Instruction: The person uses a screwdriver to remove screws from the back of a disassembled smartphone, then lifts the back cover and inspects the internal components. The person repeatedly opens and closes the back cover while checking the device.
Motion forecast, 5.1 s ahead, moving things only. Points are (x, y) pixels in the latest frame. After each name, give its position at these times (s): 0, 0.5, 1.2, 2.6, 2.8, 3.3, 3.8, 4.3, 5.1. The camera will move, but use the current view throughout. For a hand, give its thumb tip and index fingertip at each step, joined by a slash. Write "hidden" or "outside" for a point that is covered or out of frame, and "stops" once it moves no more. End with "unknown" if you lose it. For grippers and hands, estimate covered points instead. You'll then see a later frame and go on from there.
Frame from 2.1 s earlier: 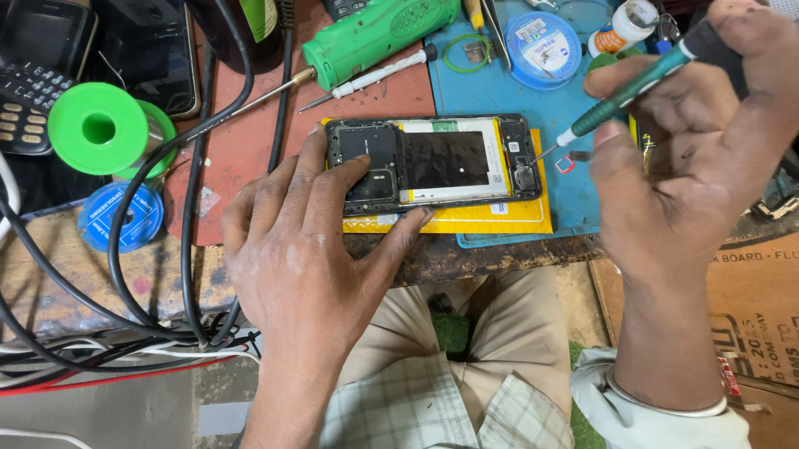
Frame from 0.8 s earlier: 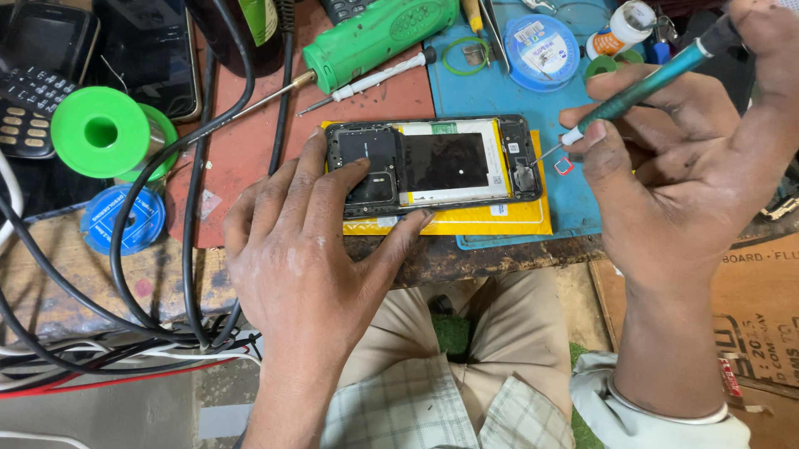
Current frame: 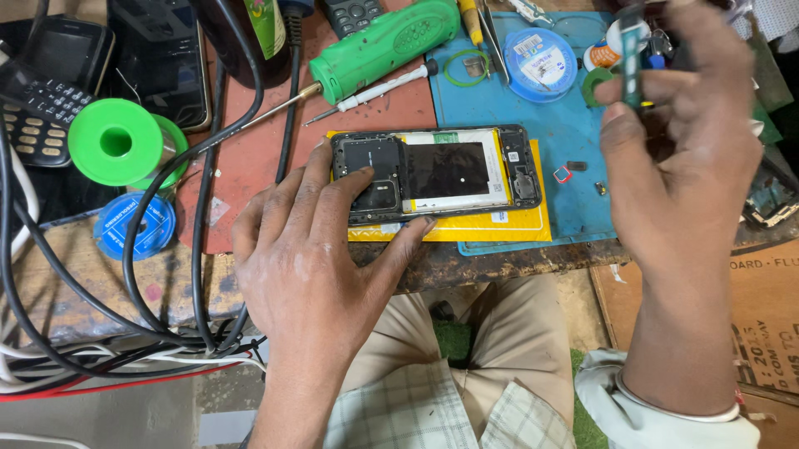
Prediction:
smartphone with back cover removed: (436, 172) (436, 173) (445, 139) (457, 133) (455, 139) (448, 136) (511, 61) (448, 101) (450, 113)
teal precision screwdriver: (632, 65) (552, 124) hidden hidden hidden hidden hidden hidden hidden
left hand: (422, 222)/(358, 174) (419, 223)/(358, 173) (422, 229)/(321, 138) (444, 242)/(302, 130) (446, 240)/(304, 127) (447, 241)/(302, 128) (446, 234)/(324, 130) (444, 235)/(336, 132) (442, 234)/(349, 143)
right hand: (620, 128)/(669, 48) (567, 138)/(572, 95) (476, 195)/(464, 81) (524, 163)/(490, 123) (517, 161)/(483, 126) (505, 167)/(475, 132) (549, 105)/(556, 59) (502, 126)/(486, 82) (509, 137)/(479, 95)

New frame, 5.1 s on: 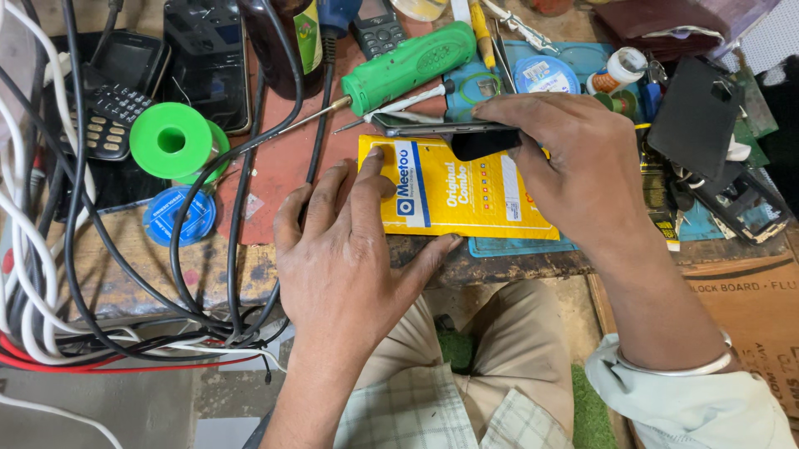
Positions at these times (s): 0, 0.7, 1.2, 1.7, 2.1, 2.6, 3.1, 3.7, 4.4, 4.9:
smartphone with back cover removed: (462, 128) (550, 52) (480, 98) (469, 125) (453, 130) (317, 207) stops
left hand: (451, 240)/(369, 151) (426, 215)/(369, 150) (387, 203)/(371, 160) (371, 199)/(368, 175) (318, 179)/(309, 133) (254, 179)/(309, 129) (167, 193)/(288, 114) (157, 201)/(287, 119) (163, 199)/(289, 117) (139, 212)/(284, 115)
right hand: (516, 152)/(490, 113) (567, 71)/(587, 10) (512, 135)/(510, 81) (501, 156)/(508, 96) (482, 153)/(474, 105) (485, 179)/(493, 141) (549, 183)/(561, 147) (419, 174)/(419, 144) (486, 149)/(489, 139) (496, 154)/(493, 135)

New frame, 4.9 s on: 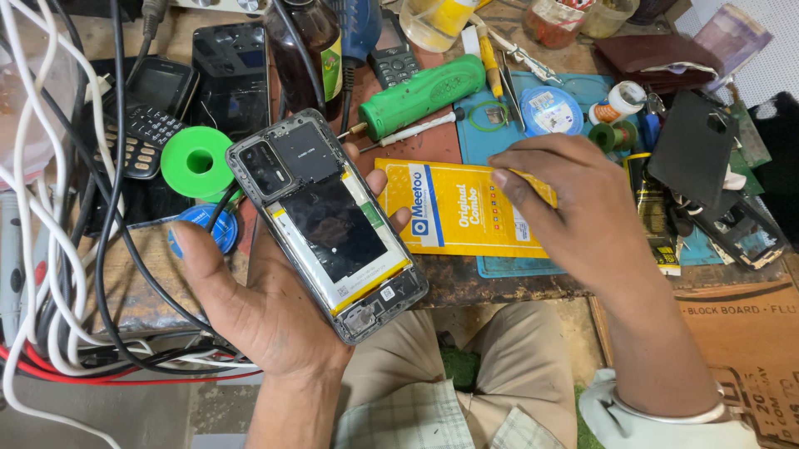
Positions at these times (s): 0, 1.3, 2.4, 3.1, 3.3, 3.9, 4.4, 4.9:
smartphone with back cover removed: (327, 226) (326, 225) (324, 227) (323, 246) (352, 256) (385, 268) (391, 323) (270, 223)
yellow Meetoo packet: (467, 208) (469, 208) (450, 182) (446, 202) stops
left hand: (164, 228)/(304, 138) (153, 234)/(295, 133) (143, 254)/(292, 138) (228, 242)/(313, 178) (255, 249)/(322, 190) (304, 262)/(342, 176) (387, 255)/(268, 226) (299, 268)/(318, 171)
right hand: (502, 177)/(499, 159) (502, 238)/(510, 162) (499, 238)/(471, 199) (464, 326)/(464, 276) (422, 346)/(455, 291) (466, 315)/(484, 283) (434, 378)/(453, 356) (513, 141)/(522, 111)

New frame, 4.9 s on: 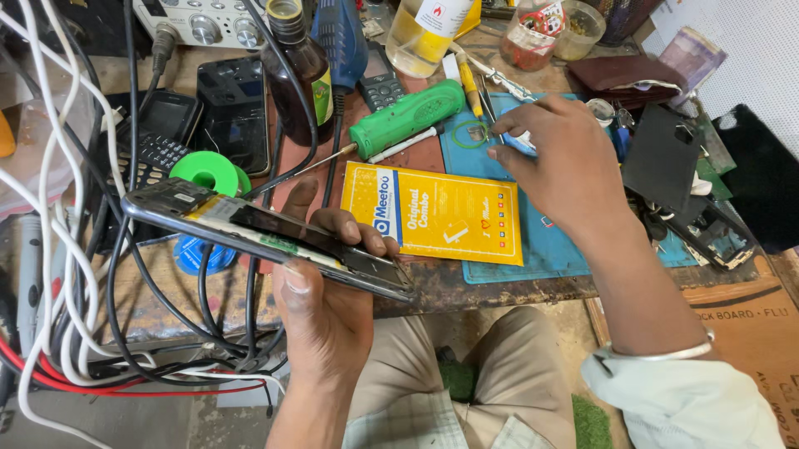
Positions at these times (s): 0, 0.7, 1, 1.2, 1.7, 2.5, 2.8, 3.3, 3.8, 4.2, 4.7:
smartphone with back cover removed: (268, 237) (274, 233) (285, 230) (287, 229) (292, 232) (308, 233) (309, 235) (305, 235) (313, 233) (306, 227) (310, 228)
small metal pry blade: (477, 133) (482, 139) (524, 128) (512, 133) (460, 246) (405, 282) (405, 288) (406, 295) (465, 199) (569, 102) hidden
left hand: (295, 276)/(313, 188) (273, 253)/(318, 182) (293, 250)/(325, 188) (300, 257)/(333, 197) (306, 259)/(330, 189) (324, 255)/(334, 185) (329, 255)/(337, 186) (333, 263)/(346, 190) (330, 260)/(353, 190) (331, 257)/(341, 188) (334, 256)/(341, 191)
right hand: (498, 155)/(505, 128) (499, 155)/(507, 134) (532, 137)/(541, 112) (542, 156)/(530, 140) (486, 279)/(500, 247) (442, 311)/(449, 281) (444, 317)/(447, 290) (444, 317)/(449, 288) (499, 214)/(501, 193) (587, 110)/(589, 101) (585, 88)/(576, 70)

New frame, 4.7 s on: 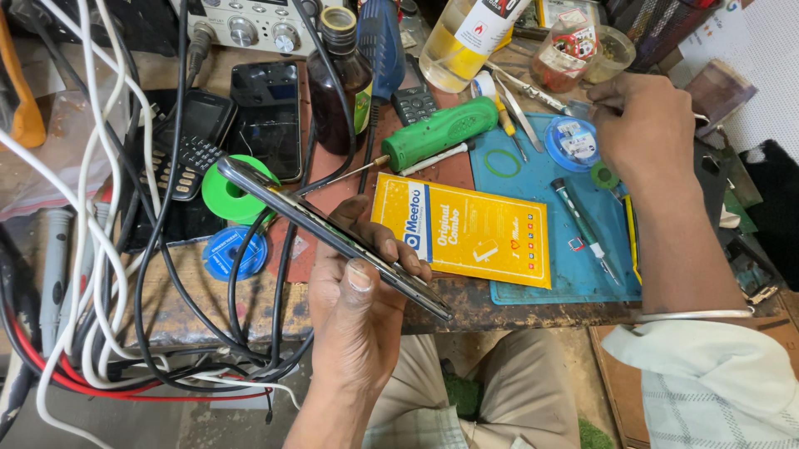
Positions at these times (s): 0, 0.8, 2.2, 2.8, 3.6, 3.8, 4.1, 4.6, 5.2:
smartphone with back cover removed: (335, 237) (346, 210) (357, 207) (343, 220) (372, 213) (371, 210) (370, 214) (381, 199) (433, 187)
left hand: (363, 269)/(364, 201) (413, 255)/(352, 207) (428, 257)/(362, 206) (428, 272)/(349, 205) (448, 275)/(327, 187) (454, 273)/(320, 183) (460, 280)/(325, 181) (445, 267)/(331, 170) (465, 261)/(371, 144)
right hand: (607, 112)/(599, 93) (488, 263)/(482, 226) (493, 259)/(487, 235) (589, 145)/(601, 125) (497, 303)/(492, 267) (497, 300)/(493, 262) (491, 307)/(501, 255) (478, 304)/(533, 194) (492, 250)/(549, 145)

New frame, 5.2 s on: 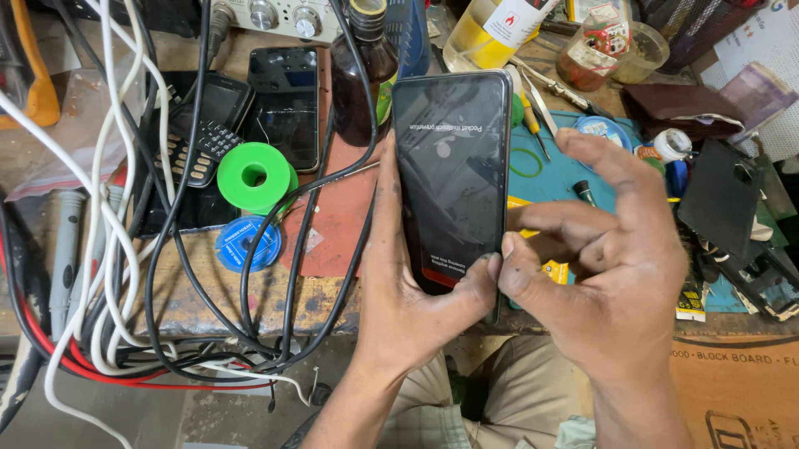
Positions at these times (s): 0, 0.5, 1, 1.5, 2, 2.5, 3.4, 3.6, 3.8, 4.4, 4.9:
smartphone with back cover removed: (452, 185) (484, 191) (509, 200) (540, 217) (425, 217) (417, 223) (413, 226) (414, 222) (475, 194) (523, 234) (521, 227)
left hand: (482, 263)/(390, 137) (520, 281)/(428, 133) (527, 293)/(447, 134) (532, 321)/(484, 151) (431, 291)/(445, 172) (363, 253)/(468, 180) (338, 214)/(456, 184) (361, 211)/(460, 190) (479, 280)/(456, 147) (523, 330)/(511, 152) (522, 314)/(504, 151)
right hand: (510, 253)/(576, 146) (558, 158)/(579, 83) (616, 131)/(598, 111) (663, 173)/(620, 152) (656, 167)/(648, 119) (574, 243)/(588, 212) (576, 234)/(590, 211) (560, 255)/(569, 228) (638, 264)/(629, 219) (644, 277)/(633, 233) (591, 279)/(592, 231)

